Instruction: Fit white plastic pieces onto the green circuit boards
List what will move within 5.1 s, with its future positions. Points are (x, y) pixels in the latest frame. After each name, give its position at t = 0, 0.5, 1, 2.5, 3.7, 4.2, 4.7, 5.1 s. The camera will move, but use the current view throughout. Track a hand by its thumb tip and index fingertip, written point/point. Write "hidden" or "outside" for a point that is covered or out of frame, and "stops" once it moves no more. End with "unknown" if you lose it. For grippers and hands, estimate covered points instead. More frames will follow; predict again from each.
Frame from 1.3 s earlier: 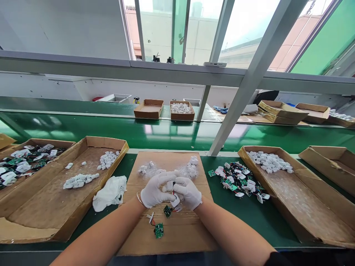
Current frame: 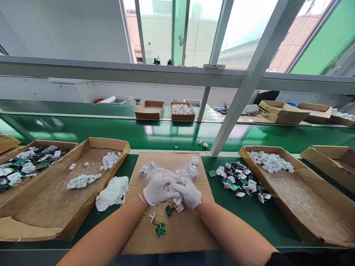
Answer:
left hand: (180, 195)/(181, 184) (176, 188)/(177, 181) (175, 188)/(178, 185) (176, 198)/(179, 187) (175, 193)/(176, 185) (175, 195)/(176, 183) (177, 193)/(180, 176) (176, 190)/(179, 180)
right hand: (172, 183)/(172, 189) (174, 179)/(173, 183) (171, 191)/(173, 187) (172, 190)/(171, 192) (174, 185)/(172, 187) stops

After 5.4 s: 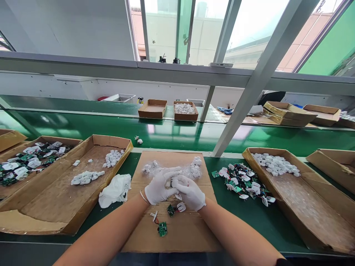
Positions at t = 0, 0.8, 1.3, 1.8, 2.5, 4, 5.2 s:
green circuit board with wired white plug: (175, 185) (182, 195) (182, 196) (181, 184) hidden (146, 147) (146, 147)
left hand: (178, 188)/(181, 174) (177, 181)/(173, 162) (179, 180)/(180, 167) (176, 186)/(175, 164) unknown
right hand: (175, 183)/(174, 185) (189, 199)/(181, 195) (190, 206)/(179, 200) (177, 182)/(178, 184) (180, 187)/(173, 175) (176, 179)/(176, 172) (183, 172)/(184, 168)

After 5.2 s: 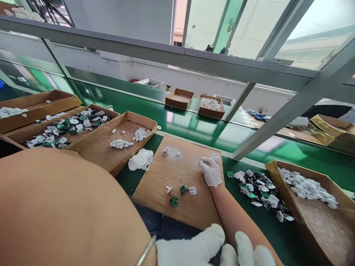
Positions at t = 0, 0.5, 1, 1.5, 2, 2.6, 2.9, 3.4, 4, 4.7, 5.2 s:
green circuit board with wired white plug: (187, 191) (187, 191) (186, 191) (193, 167) (187, 161) (189, 166) stops
right hand: (201, 162)/(202, 160) (202, 161)/(204, 160) (213, 156)/(212, 154) (201, 165)/(201, 162) (192, 171)/(189, 171) (199, 161)/(197, 157) (197, 165)/(198, 163) (196, 164)/(196, 160) (194, 166)/(194, 164) (194, 168)/(195, 166) (199, 164)/(199, 163)

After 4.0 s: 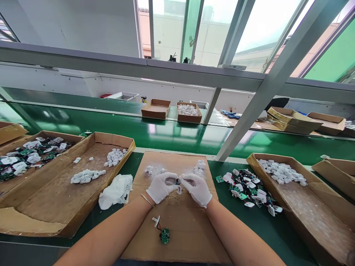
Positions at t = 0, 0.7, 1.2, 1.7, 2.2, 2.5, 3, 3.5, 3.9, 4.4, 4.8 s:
green circuit board with wired white plug: (177, 183) (178, 185) (178, 186) (179, 187) (178, 186) (179, 187) (179, 190) (182, 188) (176, 197) stops
left hand: (179, 187)/(178, 178) (178, 189)/(180, 181) (179, 189)/(179, 181) (179, 190)/(179, 182) (179, 190)/(179, 181) (180, 191)/(180, 181) (182, 197)/(180, 187) (183, 197)/(184, 180) (190, 212)/(189, 197) (186, 207)/(188, 191) (185, 204)/(187, 195)
right hand: (181, 182)/(181, 179) (181, 186)/(182, 182) (185, 179)/(186, 178) (190, 179)/(187, 179) (186, 181)/(184, 178) (183, 185)/(184, 181) (181, 190)/(180, 184) (181, 188)/(180, 183) (177, 202)/(177, 195) (179, 196)/(181, 201) (179, 199)/(174, 193)

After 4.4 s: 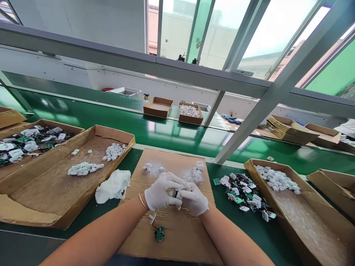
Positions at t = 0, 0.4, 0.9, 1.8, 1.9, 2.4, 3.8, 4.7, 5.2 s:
left hand: (183, 206)/(186, 190) (183, 203)/(185, 194) (183, 198)/(187, 192) stops
right hand: (177, 195)/(179, 200) (177, 197)/(172, 191) (177, 197)/(171, 188) (178, 194)/(179, 198) (179, 191)/(179, 195) (175, 197)/(179, 193) (179, 193)/(174, 188) (180, 186)/(177, 189) (180, 186)/(178, 188)

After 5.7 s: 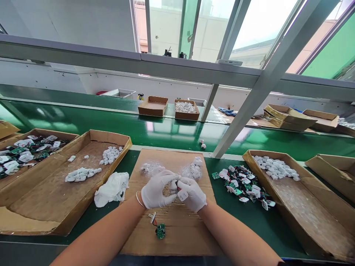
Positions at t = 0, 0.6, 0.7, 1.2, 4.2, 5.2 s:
green circuit board with wired white plug: (177, 188) (174, 187) (171, 189) (173, 192) (165, 141) (165, 141)
left hand: (176, 192)/(180, 179) (172, 188)/(173, 164) (170, 191)/(173, 163) (182, 206)/(182, 168) (172, 172)/(172, 163) (175, 189)/(178, 172)
right hand: (177, 183)/(175, 189) (175, 183)/(173, 180) (173, 185)/(172, 180) (172, 190)/(171, 185) (190, 165)/(190, 160) (180, 173)/(178, 170)

